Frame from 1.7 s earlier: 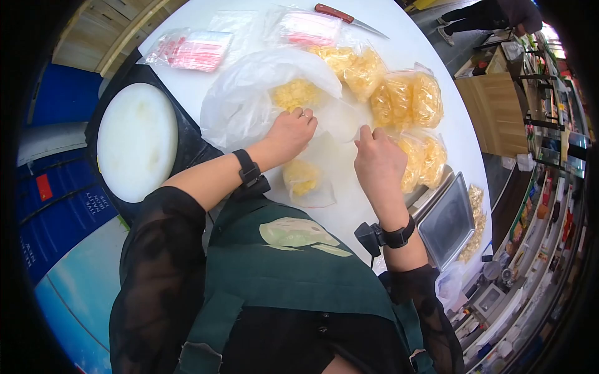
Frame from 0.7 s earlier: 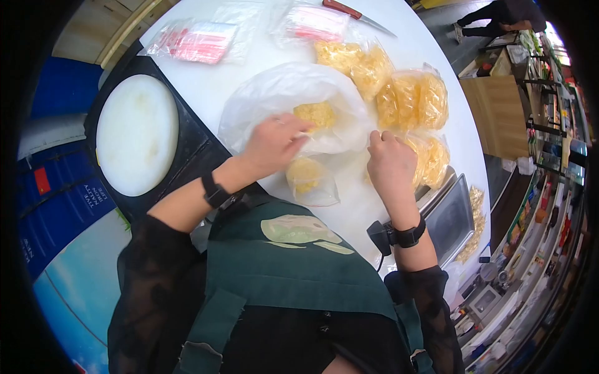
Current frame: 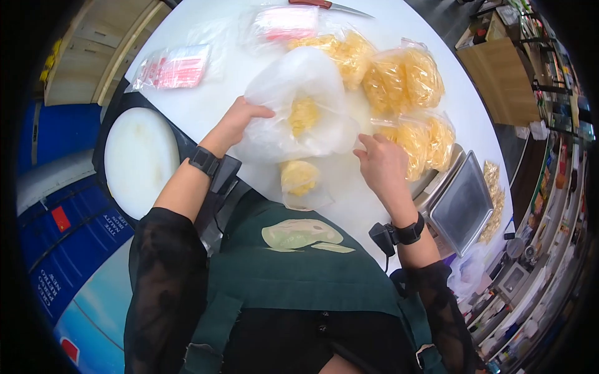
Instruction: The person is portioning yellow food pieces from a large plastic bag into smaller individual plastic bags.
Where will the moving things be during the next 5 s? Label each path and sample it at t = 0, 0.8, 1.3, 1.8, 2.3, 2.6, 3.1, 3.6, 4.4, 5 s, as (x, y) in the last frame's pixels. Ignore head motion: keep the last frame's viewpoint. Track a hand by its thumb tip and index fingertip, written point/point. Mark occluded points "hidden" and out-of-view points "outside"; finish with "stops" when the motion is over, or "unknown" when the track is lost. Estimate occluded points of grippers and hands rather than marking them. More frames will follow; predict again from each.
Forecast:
large translucent white plastic bag: (290, 105) (286, 105) (267, 94) (255, 96) stops
translucent plastic scoop: (332, 133) (324, 130) (318, 122) (313, 126) (312, 131) (335, 137) (332, 184) (312, 192) (331, 131) (320, 130)
small clear zip bag of yellow pieces: (302, 181) (302, 181) (302, 181) (302, 181) (308, 183) (297, 172) (292, 159) (293, 165) (295, 170) (317, 206)
left hand: (273, 115)/(275, 101) (279, 109)/(298, 102) (247, 96)/(250, 76) (240, 112)/(233, 73) (293, 194)/(306, 185) (276, 178)/(293, 159) (271, 175)/(285, 144) (270, 177)/(285, 146) (272, 186)/(295, 157) (298, 218)/(330, 205)
right hand: (359, 154)/(361, 141) (337, 153)/(344, 144) (336, 152)/(343, 143) (335, 156)/(340, 146) (338, 164)/(343, 153) (360, 177)/(364, 162) (369, 212)/(373, 194) (358, 220)/(364, 210) (358, 156)/(367, 142) (348, 158)/(355, 146)

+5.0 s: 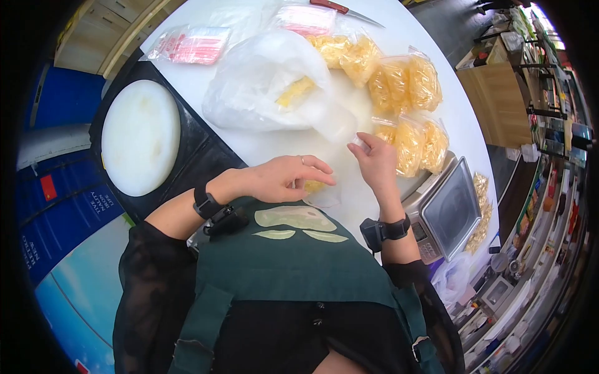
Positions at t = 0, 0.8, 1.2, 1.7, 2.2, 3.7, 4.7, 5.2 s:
large translucent white plastic bag: (265, 82) (265, 82) (265, 82) (265, 82) (268, 82) (274, 104) (287, 98) (286, 94)
translucent plastic scoop: (328, 117) (313, 119) (321, 122) (331, 133) (333, 129) (320, 68) (345, 49) (348, 38)
small clear zip bag of yellow pieces: (316, 189) (313, 177) stops
left hand: (301, 193)/(333, 182) (228, 100)/(213, 81) (205, 85)/(194, 78) (208, 78)/(204, 74) (211, 77)/(208, 73) (244, 91)/(254, 78) (236, 77)/(239, 67) (235, 72)/(238, 69)
right hand: (351, 145)/(358, 135) (343, 133)/(343, 137) (344, 151)/(348, 148) (345, 169)/(350, 162) (345, 166)/(350, 157) (320, 96)/(325, 91) (355, 87)/(361, 83) (354, 79)/(358, 74)

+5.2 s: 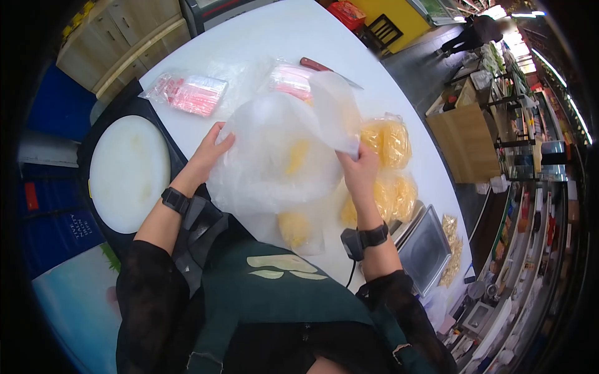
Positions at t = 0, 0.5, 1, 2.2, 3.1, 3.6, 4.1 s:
large translucent white plastic bag: (273, 154) (276, 158) (281, 171) (289, 170) (302, 178) (292, 160) (298, 162)
translucent plastic scoop: (335, 110) (355, 136) (321, 180) (313, 181) (305, 166) (302, 158) (301, 167)
left hand: (234, 134)/(235, 129) (237, 143)/(238, 141) (240, 168)/(241, 163) (317, 135)/(318, 133) (342, 168)/(336, 151) (300, 143)/(312, 126) (291, 153)/(306, 126)
right hand: (338, 149)/(341, 144) (350, 175)/(358, 164) (331, 208)/(345, 208) (320, 203)/(331, 207) (316, 187)/(322, 187) (309, 184)/(319, 184) (306, 192)/(316, 193)

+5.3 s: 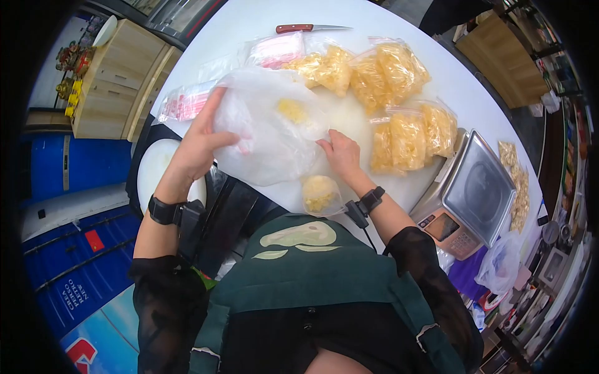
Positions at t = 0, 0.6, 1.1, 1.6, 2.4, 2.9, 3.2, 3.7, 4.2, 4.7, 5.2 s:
large translucent white plastic bag: (267, 126) (260, 127) (253, 123) (253, 123) (253, 123) (253, 123) (253, 123) (253, 123) (253, 123) (264, 135) (261, 138)
translucent plastic scoop: (304, 122) (300, 127) (351, 172) (360, 209) (340, 209) (341, 211) (343, 209) (352, 182) (305, 126) (299, 126) (299, 120)
left hand: (238, 142)/(232, 88) (212, 138)/(207, 99) (243, 167)/(242, 144) (306, 190)/(304, 185) (302, 186)/(299, 187) (301, 187)/(299, 186) (301, 187)/(299, 186) (301, 189)/(298, 187) (282, 169)/(279, 158) (266, 92)/(271, 72) (272, 86)/(271, 85)
right hand: (318, 142)/(331, 140) (324, 151)/(332, 141) (377, 199)/(378, 180) (393, 234)/(395, 217) (375, 230)/(387, 220) (378, 231)/(388, 221) (381, 231)/(389, 217) (389, 215)/(396, 193) (325, 144)/(336, 138) (320, 141)/(331, 139) (321, 139)/(331, 137)

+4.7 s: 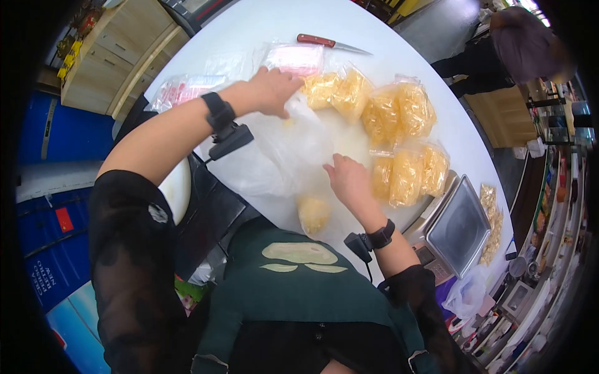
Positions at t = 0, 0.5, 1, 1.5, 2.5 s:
large translucent white plastic bag: (270, 150) (265, 152) (280, 156) (264, 153) hidden
translucent plastic scoop: (309, 148) (310, 143) (313, 140) (318, 138) (322, 144)
left hand: (283, 107)/(293, 87) (292, 102)/(289, 99) (305, 90)/(305, 104) (272, 106)/(274, 107) unknown

